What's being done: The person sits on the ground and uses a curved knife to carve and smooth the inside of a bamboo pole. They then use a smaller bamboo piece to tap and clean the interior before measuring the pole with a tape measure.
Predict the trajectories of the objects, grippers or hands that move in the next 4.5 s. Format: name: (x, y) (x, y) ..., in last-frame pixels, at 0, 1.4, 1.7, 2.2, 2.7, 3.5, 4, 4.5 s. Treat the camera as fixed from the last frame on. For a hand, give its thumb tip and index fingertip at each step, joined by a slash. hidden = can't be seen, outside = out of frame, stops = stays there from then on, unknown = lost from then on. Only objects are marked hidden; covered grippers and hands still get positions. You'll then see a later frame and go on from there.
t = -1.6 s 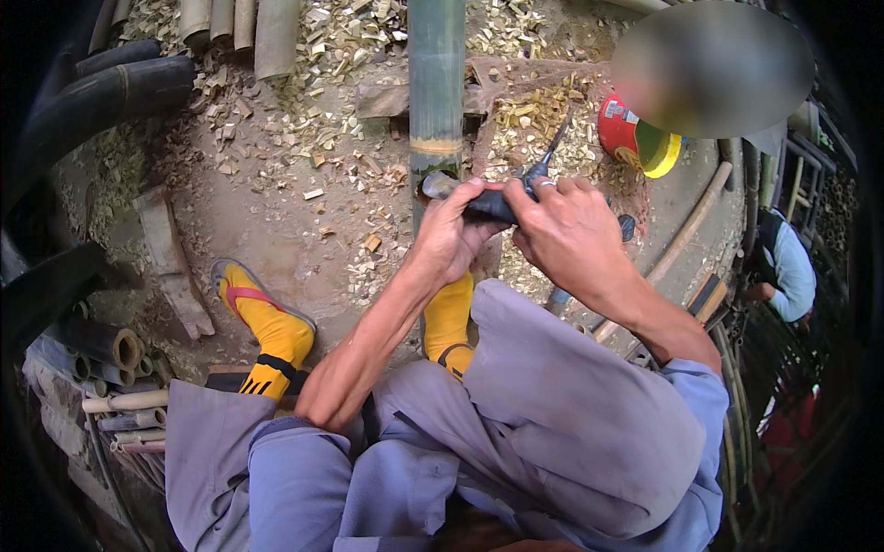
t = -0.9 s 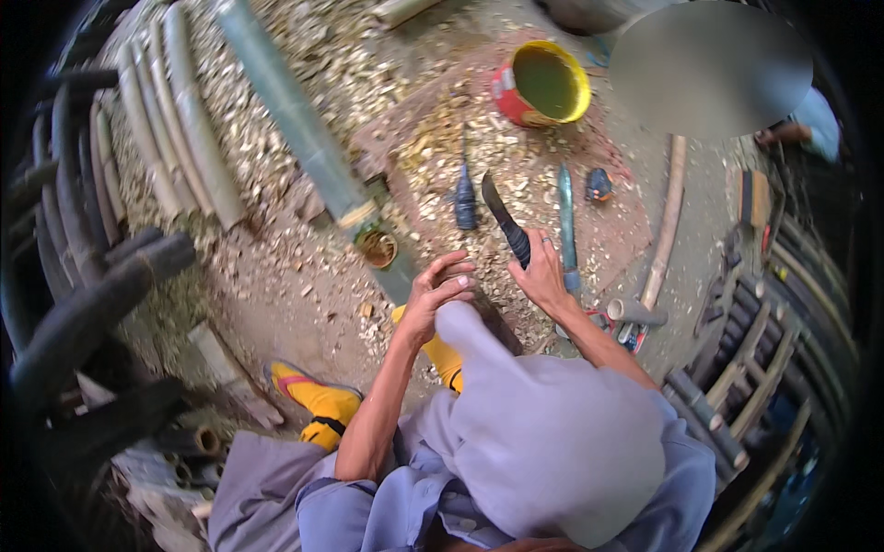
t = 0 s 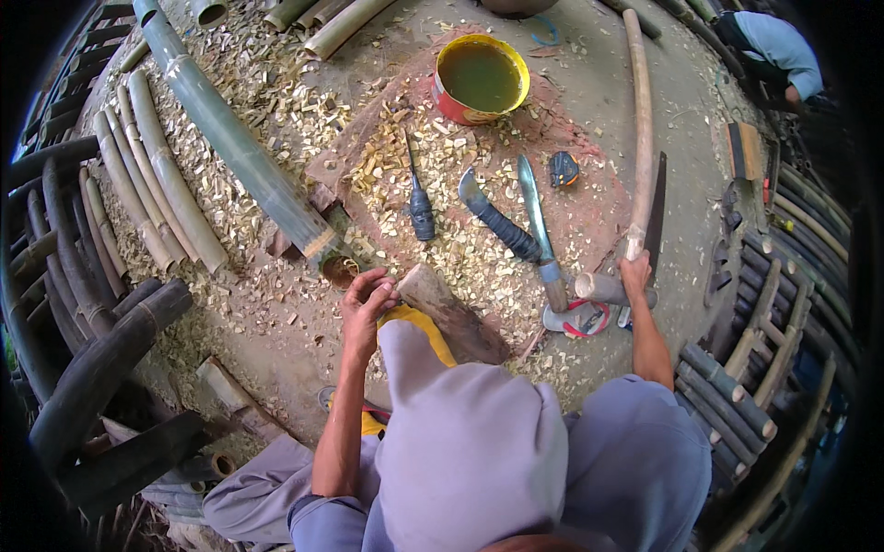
tan bamboo pole with short grey crosspiece: (644, 163) (314, 162) (241, 175) (208, 150) (228, 171) (241, 218) (241, 218) (235, 192)
left hand: (384, 285)/(383, 272) (343, 259)/(373, 241) (338, 280)/(372, 256) (330, 278)/(369, 254) (341, 276)/(376, 269) (317, 292)/(310, 287) (279, 279)/(286, 267) (297, 249)/(299, 235)
right hand: (620, 260)/(638, 253) (350, 272)/(342, 224) (312, 277)/(313, 246) (298, 259)/(302, 236) (290, 252)/(297, 238) (261, 227)/(276, 171) (324, 236)/(316, 202) (508, 243)/(510, 208)

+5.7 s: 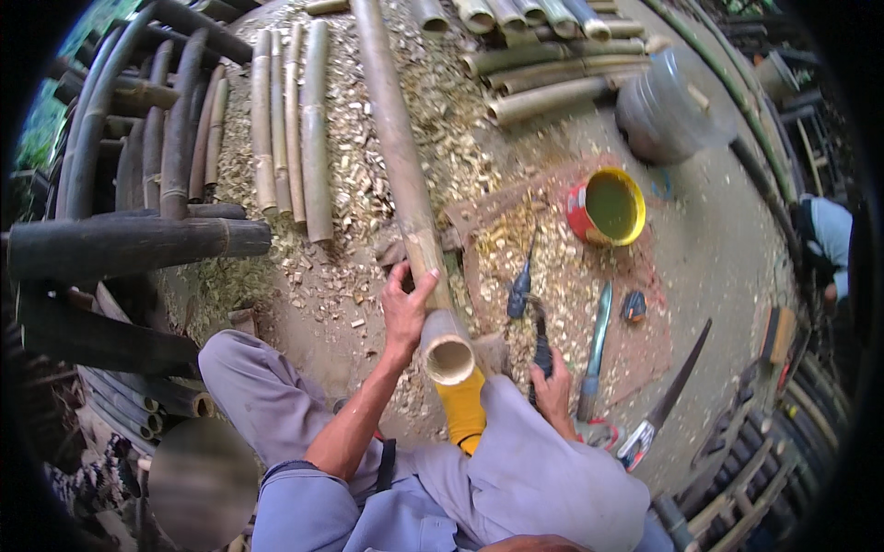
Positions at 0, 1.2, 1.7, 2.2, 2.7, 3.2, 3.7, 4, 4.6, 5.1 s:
tan bamboo pole with short grey crosspiece: (398, 159) (400, 196) (390, 201) (371, 238) (472, 201) (584, 169) (701, 266) (708, 292) (681, 289) (646, 293)
left hand: (433, 272)/(423, 267) (456, 264)/(451, 261) (472, 253)/(471, 254) (495, 273)/(484, 250) (535, 286)/(522, 248) (579, 297)/(571, 280) (468, 307)/(466, 297) (461, 307)/(460, 298) (435, 306)/(435, 298) (412, 298)/(412, 289)
right hand: (529, 367)/(539, 355) (474, 330)/(447, 322) (466, 349)/(438, 348) (514, 399)/(473, 374) (565, 271)/(560, 246) (578, 232)/(582, 210) (654, 319)/(674, 311) (661, 334)/(675, 333) (654, 339)/(669, 338) (525, 438)/(530, 430)

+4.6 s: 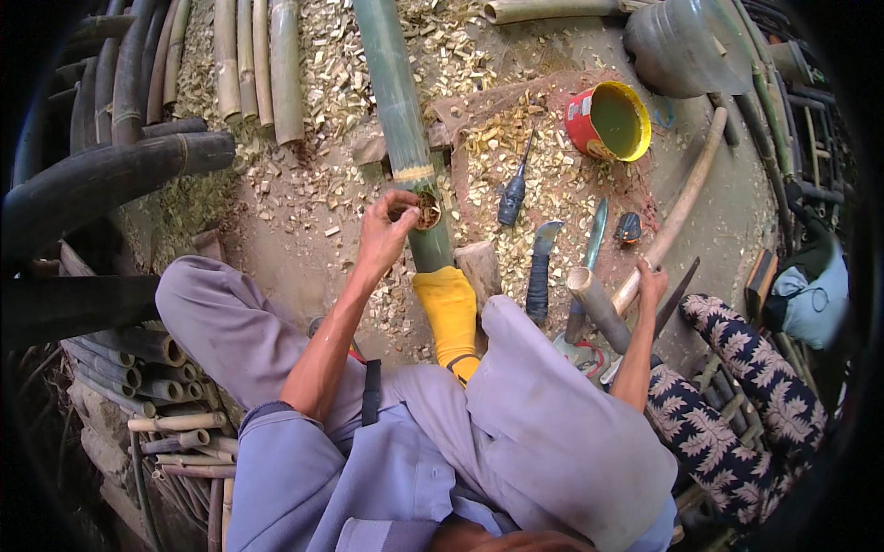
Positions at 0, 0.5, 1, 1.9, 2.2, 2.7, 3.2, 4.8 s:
left hand: (413, 210)/(412, 202) (386, 203)/(386, 194) (404, 193)/(404, 186) (393, 196)/(392, 190) (395, 198)/(395, 191) (400, 203)/(400, 191) (392, 208)/(401, 192) (385, 196)/(392, 180)
right hand: (641, 261)/(656, 263) (509, 356)/(515, 348) (469, 388)/(474, 382) (461, 392)/(465, 387) (459, 394)/(463, 390) (455, 398)/(459, 393) (459, 395)/(463, 390) (617, 223)/(633, 207)

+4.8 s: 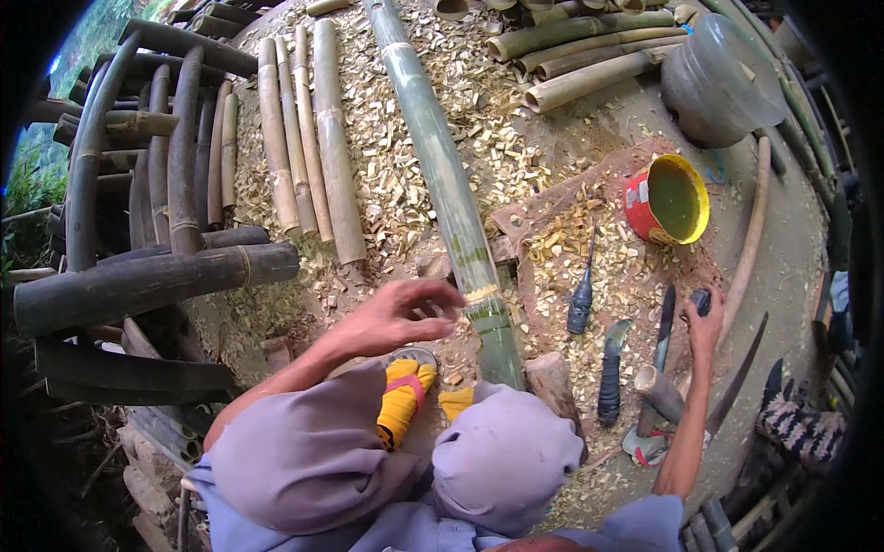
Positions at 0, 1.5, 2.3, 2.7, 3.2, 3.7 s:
black and orange tape measure: (700, 301) (470, 329) (481, 341) (485, 354) (461, 250) (455, 230)
left hand: (454, 330)/(461, 308) (451, 340)/(460, 310) (477, 346)/(478, 322) (486, 363)/(490, 335) (462, 266)/(480, 232) (459, 249)/(477, 213)
right hand: (687, 307)/(702, 286) (517, 381)/(522, 379) (526, 516)/(521, 517) (531, 517)/(524, 517) (605, 411)/(625, 396) (615, 384)/(633, 372)

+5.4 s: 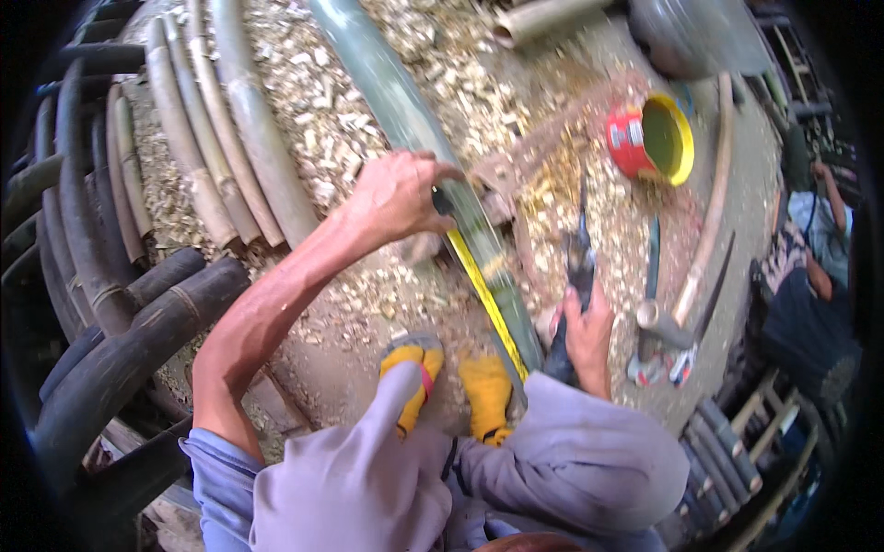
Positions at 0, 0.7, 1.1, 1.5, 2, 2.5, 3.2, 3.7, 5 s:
curved knife with black wrapped handle: (576, 297) (543, 277) (500, 236) (480, 203) (453, 175) (455, 174) (597, 182) (595, 164) (597, 198)
black and orange tape measure: (443, 200) (370, 82) (372, 80) (373, 71) (375, 71) (376, 71) (378, 72) (380, 72) (339, 265)
left hand: (441, 224)/(455, 175) (380, 109)/(389, 53) (379, 103)/(387, 55) (380, 92)/(380, 56) (379, 91)/(379, 57) (379, 92)/(380, 58) (380, 93)/(382, 61) (383, 94)/(381, 65) (353, 281)/(338, 264)
right hand: (571, 288)/(571, 285) (537, 276)/(537, 271) (499, 243)/(499, 229) (472, 199)/(476, 190) (445, 166)/(450, 157) (446, 165)/(450, 160) (590, 175)/(598, 164) (585, 172)/(601, 157) (616, 293)/(618, 277)

